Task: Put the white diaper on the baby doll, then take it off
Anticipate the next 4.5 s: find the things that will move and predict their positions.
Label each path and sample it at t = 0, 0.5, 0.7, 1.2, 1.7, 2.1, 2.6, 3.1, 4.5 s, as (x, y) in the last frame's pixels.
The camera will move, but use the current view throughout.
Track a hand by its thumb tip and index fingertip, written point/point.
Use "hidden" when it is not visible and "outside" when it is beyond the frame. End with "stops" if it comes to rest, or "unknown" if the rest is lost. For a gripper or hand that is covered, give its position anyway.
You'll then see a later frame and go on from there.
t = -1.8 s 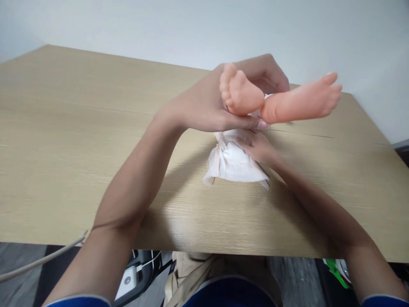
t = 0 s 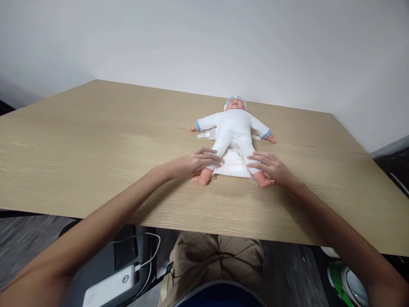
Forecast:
baby doll in white outfit: (234, 130) (231, 138) stops
white diaper with orange print: (233, 160) (233, 160) (232, 160) (236, 144) (233, 133) (232, 135) (231, 148) stops
left hand: (207, 169)/(222, 169) (218, 179)/(222, 169) (219, 171)/(220, 168) (223, 130)/(225, 131) (227, 114)/(223, 122) (228, 115)/(219, 125) (225, 126)/(216, 136) (225, 126)/(218, 135) (235, 126)/(235, 122)
right hand: (260, 166)/(247, 168) (251, 179)/(245, 168) (243, 179)/(240, 166) (251, 137)/(248, 141) (240, 117)/(242, 124) (241, 118)/(241, 126) (246, 136)/(246, 135) (242, 130)/(245, 131) (255, 149)/(257, 152)

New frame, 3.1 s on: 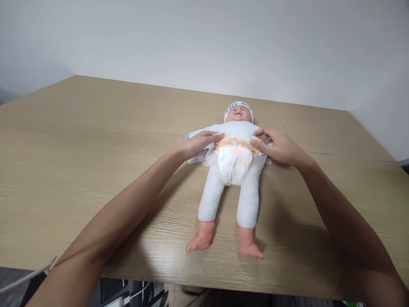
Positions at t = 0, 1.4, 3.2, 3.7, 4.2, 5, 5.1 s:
white diaper with orange print: (234, 160) (236, 161) (232, 169) (233, 169) (232, 167) (234, 162) (236, 163)
left hand: (228, 135)/(219, 146) (240, 136)/(240, 130) (261, 162)/(255, 149) (258, 158)/(255, 148) (250, 145)/(257, 142) (205, 156)/(197, 155) (205, 157)/(197, 156)
right hand: (250, 141)/(253, 141) (265, 160)/(266, 163) (252, 146)/(260, 155) (260, 147)/(255, 149) (259, 171)/(250, 148) (226, 142)/(224, 120) (223, 141)/(220, 121)

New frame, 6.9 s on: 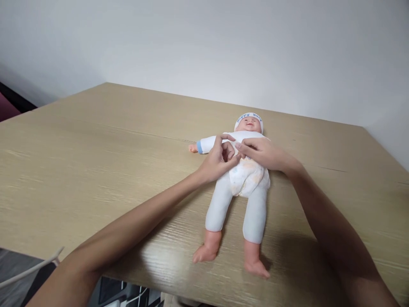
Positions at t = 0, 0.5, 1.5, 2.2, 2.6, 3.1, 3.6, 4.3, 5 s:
left hand: (244, 157)/(234, 143) (229, 153)/(227, 148) (233, 153)/(226, 145) (237, 196)/(226, 192) (237, 193)/(225, 196) (236, 195)/(231, 195) (235, 193)/(223, 185) (238, 195)/(234, 186) (238, 188)/(237, 186)
right hand: (237, 144)/(245, 157) (236, 153)/(248, 159) (246, 151)/(252, 148) (250, 202)/(252, 198) (247, 206)/(244, 197) (247, 211)/(245, 195) (254, 203)/(250, 192) (242, 216)/(244, 195) (253, 195)/(257, 193)

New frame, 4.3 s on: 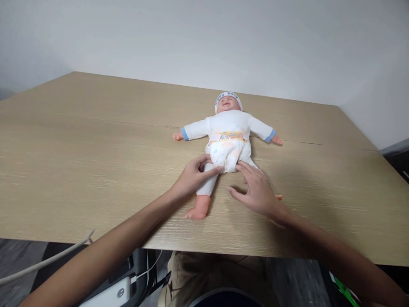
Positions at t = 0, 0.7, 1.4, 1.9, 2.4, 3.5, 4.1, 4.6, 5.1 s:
left hand: (225, 168)/(222, 163) (224, 161)/(223, 162) (226, 156)/(227, 160) (227, 162)/(224, 162) (225, 172)/(217, 169) (222, 164)/(218, 168) (214, 151)/(217, 158) (212, 152)/(211, 160) (205, 166)/(209, 151)
right hand: (230, 187)/(231, 170) (239, 168)/(242, 167) (234, 165)/(233, 166) (234, 166)/(232, 164) (234, 170)/(236, 169) (236, 172)/(244, 170) (238, 163)/(237, 160) (241, 168)/(241, 165) (252, 177)/(250, 157)

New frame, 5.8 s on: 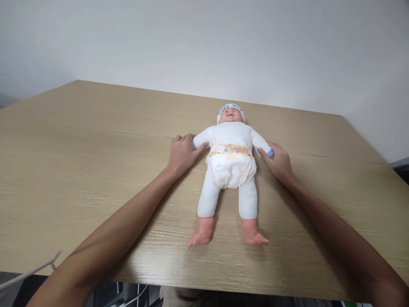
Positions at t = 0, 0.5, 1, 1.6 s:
baby doll in white outfit: (231, 149) (262, 208) outside outside
white diaper with orange print: (231, 166) (282, 238) outside outside
left hand: (208, 144)/(198, 142) (204, 253)/(206, 207) outside outside
right hand: (258, 148)/(259, 145) (283, 185)/(274, 172) outside outside

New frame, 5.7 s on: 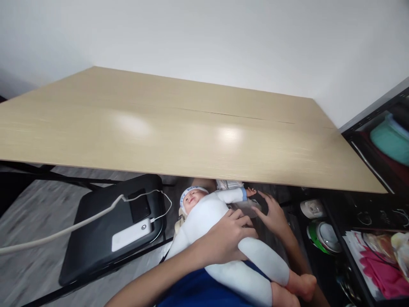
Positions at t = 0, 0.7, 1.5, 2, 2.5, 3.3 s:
baby doll in white outfit: (216, 232) (215, 231) (222, 239) (231, 168) (228, 144) (225, 114)
left hand: (255, 256)/(257, 239) (183, 233)/(182, 223) (183, 240)/(170, 220) (205, 158)/(205, 141) (207, 133)/(199, 131) (207, 107)/(200, 105)
right hand: (254, 205)/(254, 191) (227, 200)/(223, 199) (244, 193)/(234, 182) (257, 155)/(259, 155) (252, 137)/(252, 136) (242, 111)/(245, 111)

